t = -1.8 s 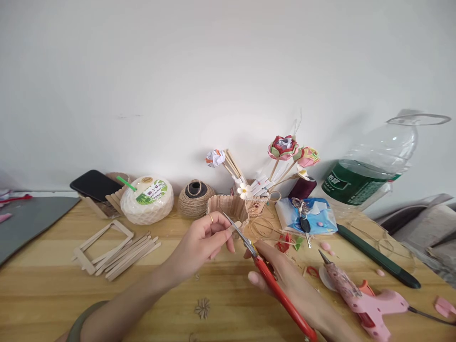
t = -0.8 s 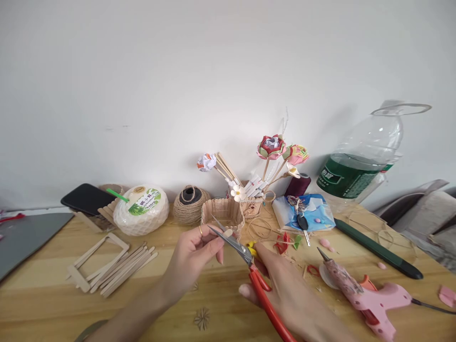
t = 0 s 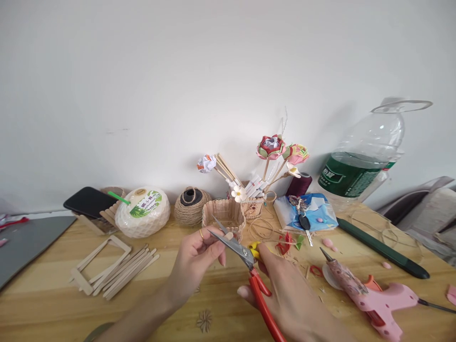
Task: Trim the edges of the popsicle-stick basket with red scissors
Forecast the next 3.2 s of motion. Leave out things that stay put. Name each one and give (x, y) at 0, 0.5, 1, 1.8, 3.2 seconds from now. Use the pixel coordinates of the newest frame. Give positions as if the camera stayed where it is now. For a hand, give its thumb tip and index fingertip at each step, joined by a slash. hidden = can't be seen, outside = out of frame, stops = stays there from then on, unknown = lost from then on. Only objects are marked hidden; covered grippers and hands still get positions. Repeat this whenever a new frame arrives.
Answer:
red and yellow scissors: (256, 278) (257, 280) (256, 280) (260, 285) (271, 316)
wooden popsicle stick: (226, 237) (226, 240) (225, 239) (228, 246) hidden
left hand: (225, 240)/(227, 246) (226, 242)/(226, 250) (225, 241)/(225, 249) (231, 248)/(230, 262) (236, 288)/(233, 295)
right hand: (239, 283)/(256, 275) (244, 281)/(262, 278) (254, 275)/(261, 276) (237, 296)/(248, 289) (268, 340)/outside

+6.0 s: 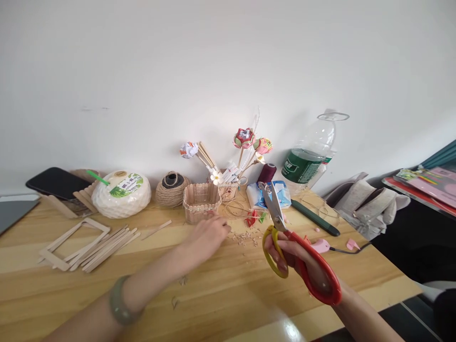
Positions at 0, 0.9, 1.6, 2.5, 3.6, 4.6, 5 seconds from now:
red and yellow scissors: (291, 241) (235, 233) (218, 230) (217, 229) (222, 236) (233, 251) (236, 253)
small cut piece of popsicle stick: hidden (207, 204) (196, 198) (196, 200) (200, 205) (205, 212) (203, 213)
left hand: (225, 234)/(227, 239) (207, 203)/(205, 205) (196, 197)/(196, 200) (197, 200)/(196, 203) (202, 204)/(199, 208) (206, 210)/(205, 213) (204, 214)/(205, 216)
right hand: (274, 238)/(271, 249) (216, 235)/(223, 243) (200, 231)/(203, 235) (199, 232)/(205, 238) (204, 238)/(223, 246) (214, 255)/(232, 266) (217, 256)/(238, 262)

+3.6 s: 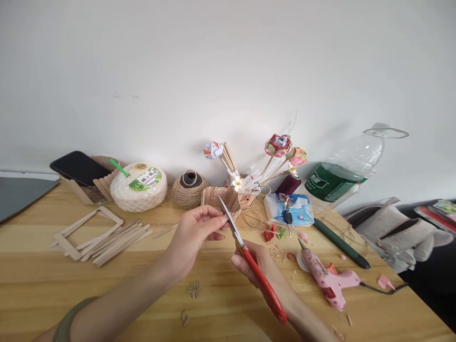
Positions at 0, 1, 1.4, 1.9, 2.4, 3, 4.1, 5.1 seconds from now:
red and yellow scissors: (248, 256) (261, 277) (260, 277) (264, 271) (257, 270) (254, 268) (253, 270) (253, 272)
small cut piece of popsicle stick: (227, 217) (232, 224) (228, 225) (231, 224) (229, 220) (227, 222) (224, 224) (223, 226)
left hand: (229, 216)/(225, 219) (234, 223)/(230, 226) (229, 227)/(229, 229) (232, 224)/(231, 222) (229, 218)/(227, 217) (228, 221)/(217, 218) (226, 223)/(211, 220) (223, 226)/(206, 222)
right hand: (230, 256)/(245, 265) (241, 279)/(255, 292) (239, 277)/(262, 288) (244, 269)/(257, 284) (237, 270)/(246, 281) (235, 269)/(244, 280) (236, 271)/(241, 281) (233, 269)/(251, 282)

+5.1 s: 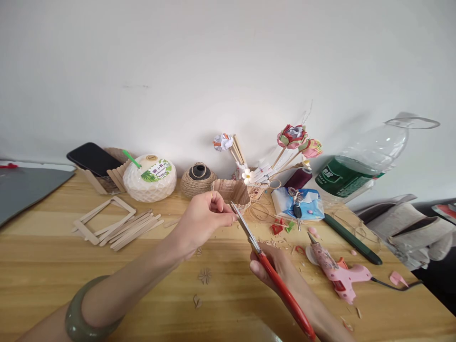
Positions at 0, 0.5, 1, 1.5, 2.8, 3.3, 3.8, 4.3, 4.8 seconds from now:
red and yellow scissors: (265, 262) (266, 261) (264, 261) (267, 262) (265, 262) (264, 262) (281, 245) (280, 236) (278, 237)
small cut piece of popsicle stick: (236, 217) (238, 216) (237, 215) (238, 215) (238, 217) (240, 219) (241, 221) (242, 223) (243, 229)
left hand: (236, 217)/(219, 212) (240, 217)/(227, 211) (239, 217)/(241, 219) (241, 216)/(242, 220) (238, 219)/(242, 222) unknown
right hand: (245, 259)/(262, 272) (244, 259)/(264, 271) (242, 259)/(261, 273) (248, 261)/(256, 274) (242, 261)/(262, 274) (240, 259)/(263, 271) (270, 238)/(275, 264) (274, 230)/(265, 248) (270, 231)/(262, 249)

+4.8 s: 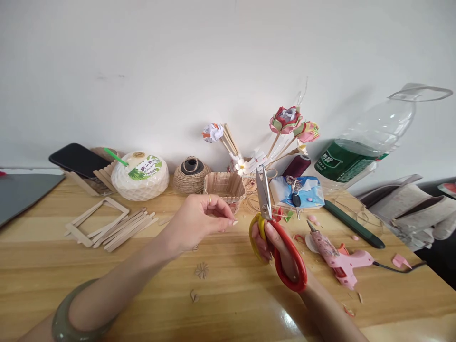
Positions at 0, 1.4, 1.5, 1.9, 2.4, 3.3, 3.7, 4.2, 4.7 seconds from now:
red and yellow scissors: (273, 228) (278, 227) (279, 227) (279, 227) (279, 227) (282, 225) (287, 226) (285, 227) (274, 232)
small cut piece of popsicle stick: (235, 222) (204, 242) (204, 243) (205, 242) hidden hidden hidden hidden hidden
left hand: (234, 222)/(231, 220) (201, 235)/(207, 243) (202, 233)/(205, 235) (200, 240)/(203, 244) (205, 237)/(208, 239) (225, 224)/(230, 225) (234, 221)/(235, 227) (253, 233)/(252, 237) (250, 238)/(247, 242)
right hand: (264, 222)/(258, 241) (271, 224)/(263, 239) (272, 223)/(263, 239) (271, 223)/(264, 238) (272, 225)/(262, 239) (273, 222)/(265, 238) (276, 222)/(269, 238) (255, 234)/(260, 228) (245, 239)/(255, 231)

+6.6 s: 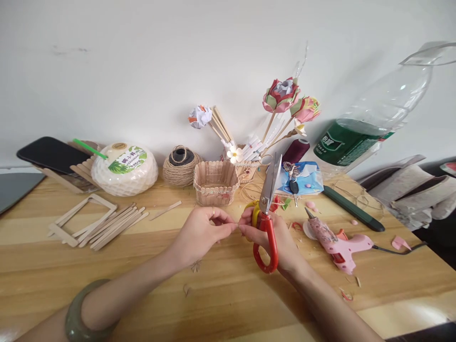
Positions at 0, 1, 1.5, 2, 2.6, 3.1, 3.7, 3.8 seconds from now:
red and yellow scissors: (264, 217) (262, 219) (264, 221) (264, 221) (261, 221) (260, 222) (251, 237) (249, 238)
small cut piece of popsicle stick: (238, 225) (237, 228) (237, 226) (237, 226) (235, 228) (236, 230) (221, 192) (221, 193)
left hand: (237, 224)/(235, 228) (235, 228)/(239, 230) (239, 225)/(238, 226) (238, 225)/(239, 226) (234, 228)/(234, 231) (235, 230)/(235, 234) (220, 192)/(218, 194) (219, 193)/(218, 195)
right hand: (237, 225)/(243, 219) (237, 229)/(244, 226) (238, 229)/(244, 225) (236, 229)/(246, 225) (235, 231)/(245, 228) (233, 233)/(244, 229) (229, 243)/(237, 248) (227, 244)/(235, 247)

